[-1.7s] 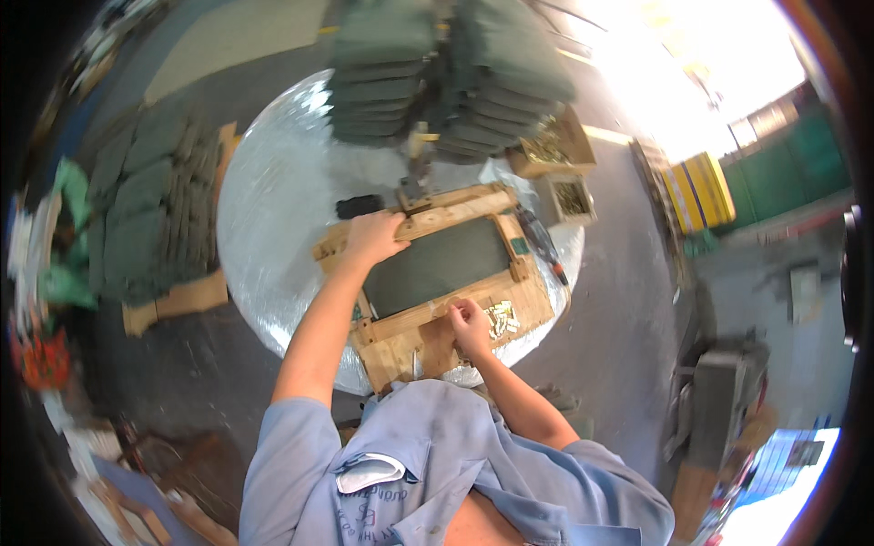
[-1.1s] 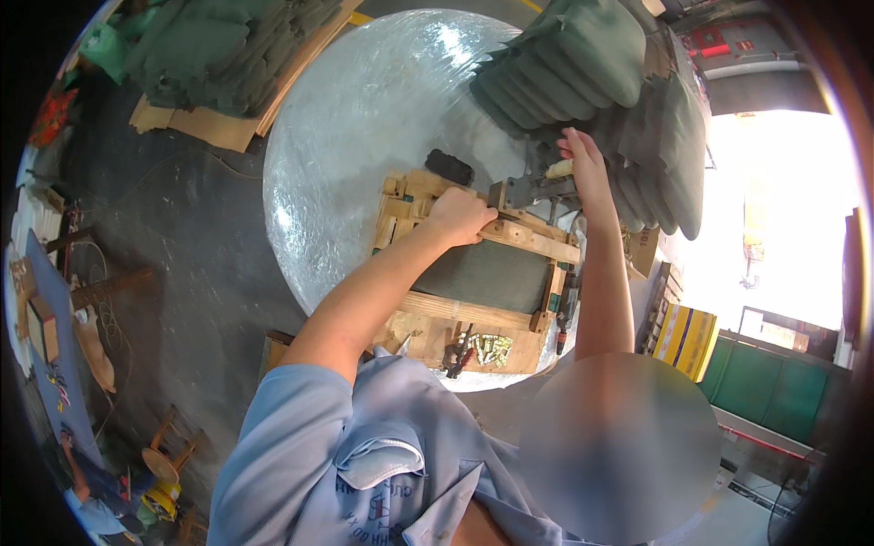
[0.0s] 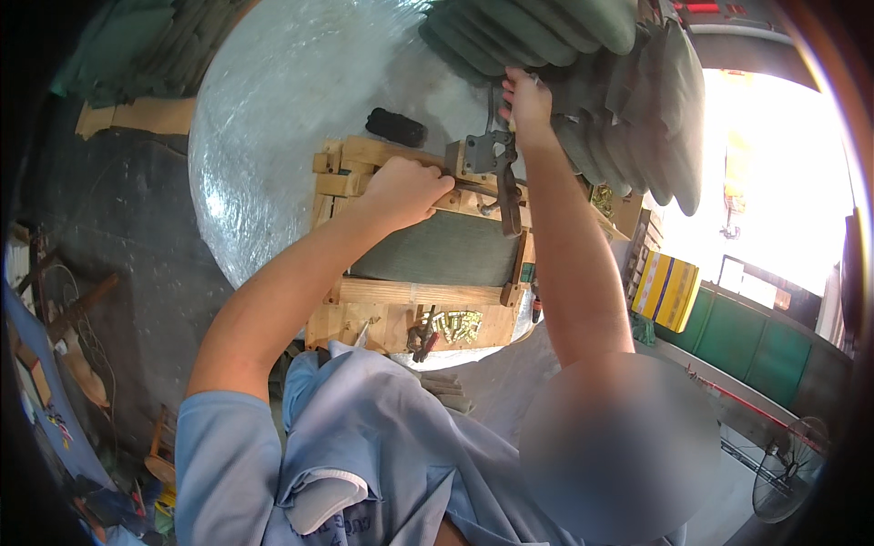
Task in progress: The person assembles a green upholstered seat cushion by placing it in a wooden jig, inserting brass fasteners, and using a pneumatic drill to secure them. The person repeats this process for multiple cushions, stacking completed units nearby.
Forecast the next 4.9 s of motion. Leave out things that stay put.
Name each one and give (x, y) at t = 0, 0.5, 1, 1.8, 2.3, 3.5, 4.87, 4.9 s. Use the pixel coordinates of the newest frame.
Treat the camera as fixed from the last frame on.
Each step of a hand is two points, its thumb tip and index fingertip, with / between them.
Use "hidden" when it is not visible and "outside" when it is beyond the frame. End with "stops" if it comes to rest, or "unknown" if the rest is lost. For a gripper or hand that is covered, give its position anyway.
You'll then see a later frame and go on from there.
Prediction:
left hand: (430, 211)/(434, 189) (427, 213)/(433, 189) (423, 210)/(430, 188) (422, 216)/(427, 191) (317, 192)/(304, 185) (292, 185)/(281, 188) stops
right hand: (508, 66)/(511, 74) (493, 74)/(489, 83) (513, 68)/(510, 67) (479, 89)/(476, 102) (559, 209)/(553, 209) (527, 242)/(521, 241) (472, 314)/(477, 308) (471, 313)/(476, 307)

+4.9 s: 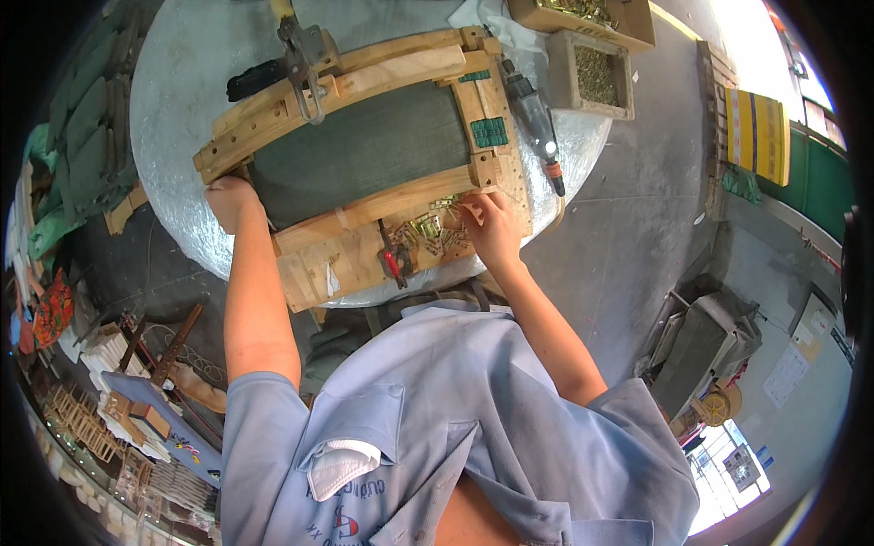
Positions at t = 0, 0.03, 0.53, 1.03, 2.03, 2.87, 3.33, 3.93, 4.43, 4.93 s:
small brass bracket: hidden hidden (469, 202) (412, 129) (458, 91) hidden hidden hidden hidden hidden
small brass bracket: hidden hidden hidden (414, 129) (417, 137) (267, 160) (279, 154) stops
left hand: (216, 183)/(222, 186) (216, 183)/(222, 186) (219, 179)/(223, 184) (219, 181)/(224, 184) (219, 181)/(223, 185) (234, 175)/(240, 179) stops
right hand: (463, 211)/(468, 202) (461, 210)/(467, 201) (472, 211)/(476, 207) (420, 134)/(428, 122) (459, 97)/(468, 96) (272, 172)/(258, 169) (275, 172)/(270, 159) (278, 166)/(264, 157) (286, 176)/(268, 169) (284, 177)/(266, 166)

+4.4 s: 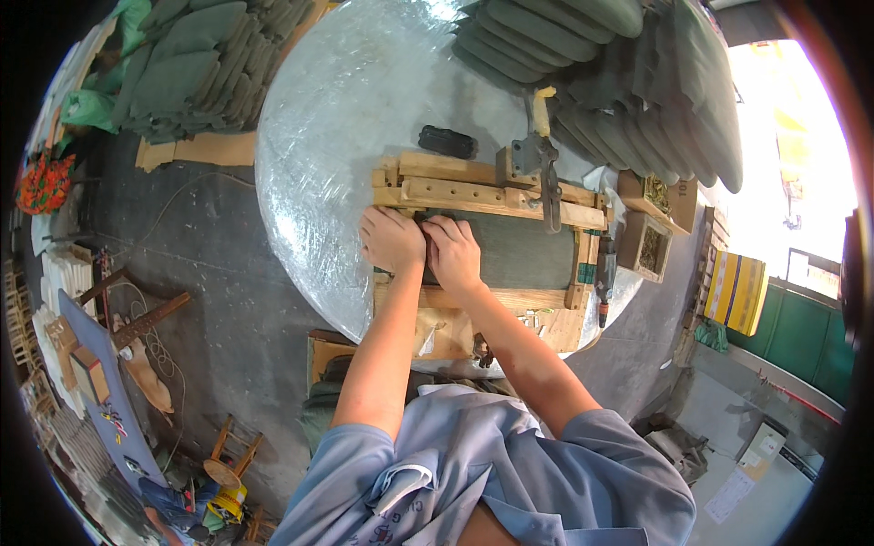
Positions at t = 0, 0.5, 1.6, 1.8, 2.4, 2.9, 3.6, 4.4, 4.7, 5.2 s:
pneumatic screwdriver: (606, 270) (606, 270) (606, 270) (606, 270) (606, 265) (593, 249) (610, 359) (656, 335) (674, 298) (686, 319)
left hand: (386, 209)/(378, 213) (386, 210)/(378, 213) (411, 216)/(407, 216) (401, 211)/(398, 210) (397, 209)/(394, 211) (396, 212)/(377, 215) (609, 325)/(593, 327) (609, 324)/(598, 318) (491, 319)/(482, 316) (552, 295)/(548, 298)
right hand: (434, 238)/(425, 224) (432, 239)/(424, 221) (534, 334)/(537, 325) (550, 341)/(553, 333) (589, 287)/(607, 273) (581, 266)/(602, 260) (593, 371)/(609, 348) (648, 321)/(652, 302) (664, 275)/(671, 270) (679, 299)/(683, 289)

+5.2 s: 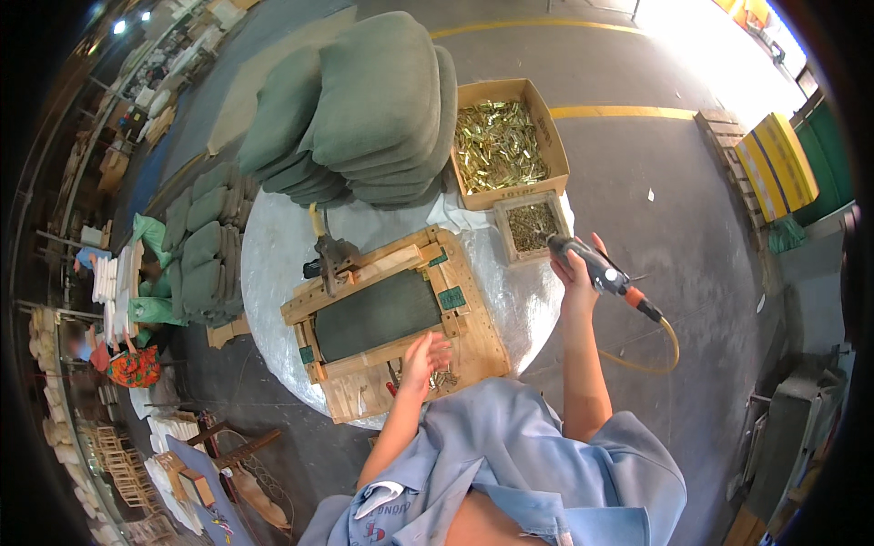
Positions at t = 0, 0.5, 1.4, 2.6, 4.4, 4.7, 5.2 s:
pneumatic screwdriver: (598, 269) (581, 370) (588, 297) (580, 314) (487, 296) (455, 276) (443, 272)
left hand: (428, 333)/(441, 336) (458, 260)/(479, 291) (368, 324)/(377, 332) (426, 324)/(439, 329) (428, 308)/(433, 306) (426, 287)/(422, 284) (426, 285)/(425, 280)
right hand: (572, 253)/(593, 236) (560, 355)/(581, 306) (557, 268)/(587, 245) (558, 288)/(584, 262) (509, 290)/(519, 260) (465, 277)/(486, 243) (463, 272)/(479, 240)

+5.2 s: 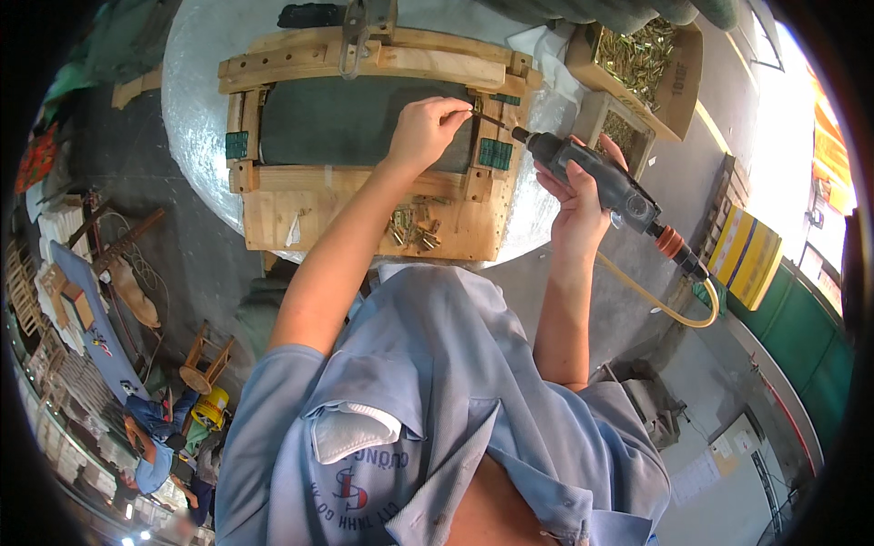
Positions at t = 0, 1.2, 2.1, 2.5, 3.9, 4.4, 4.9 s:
pneumatic screwdriver: (604, 184) (597, 159) (551, 142) (557, 106) (568, 350) (574, 338) (571, 312)
left hand: (469, 115)/(468, 107) (463, 121)/(476, 106) (469, 129)/(481, 110) (472, 126)/(481, 112) (433, 167)/(454, 190) (435, 173)/(443, 191) (418, 151)/(433, 162)
right hand: (573, 165)/(600, 137) (545, 143)/(583, 108) (492, 123)/(532, 87) (492, 100)/(519, 68) (534, 344)/(585, 304) (538, 330)/(590, 288) (526, 298)/(578, 265)

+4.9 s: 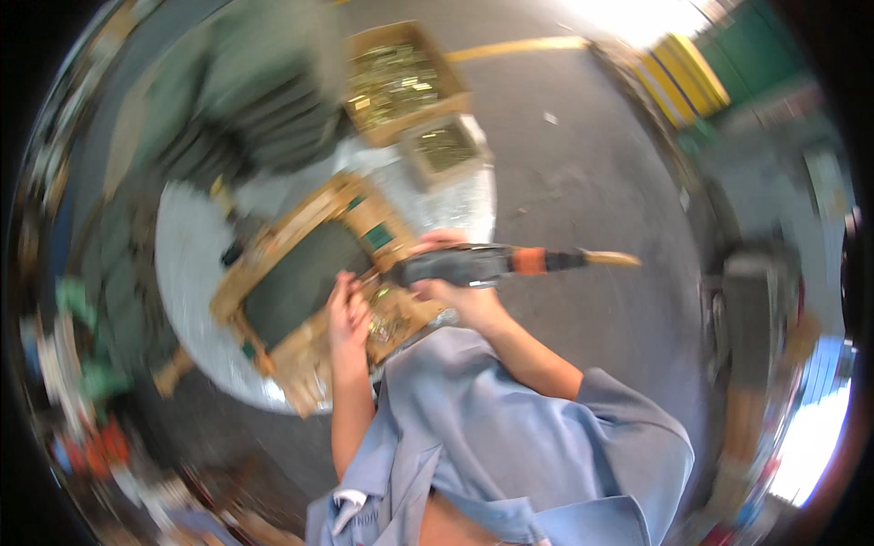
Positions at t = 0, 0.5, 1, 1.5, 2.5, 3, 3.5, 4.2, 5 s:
pneumatic screwdriver: (464, 265) (462, 271) (465, 290) (430, 252) (358, 182) (343, 160) (352, 167) (419, 302) (436, 318)
left hand: (337, 277)/(351, 276) (334, 273)/(346, 276) (349, 280)/(361, 284) (355, 265)/(353, 254) (354, 263)/(354, 254) (353, 263)/(353, 254) (354, 261)/(353, 251) (316, 294)/(338, 281) (335, 335)/(337, 329)
right hand: (418, 286)/(427, 236) (421, 284)/(429, 242) (427, 299)/(447, 257) (387, 260)/(408, 219) (334, 210)/(347, 179) (324, 200)/(338, 171) (334, 203)/(344, 176) (385, 322)/(391, 276) (403, 341)/(406, 288)

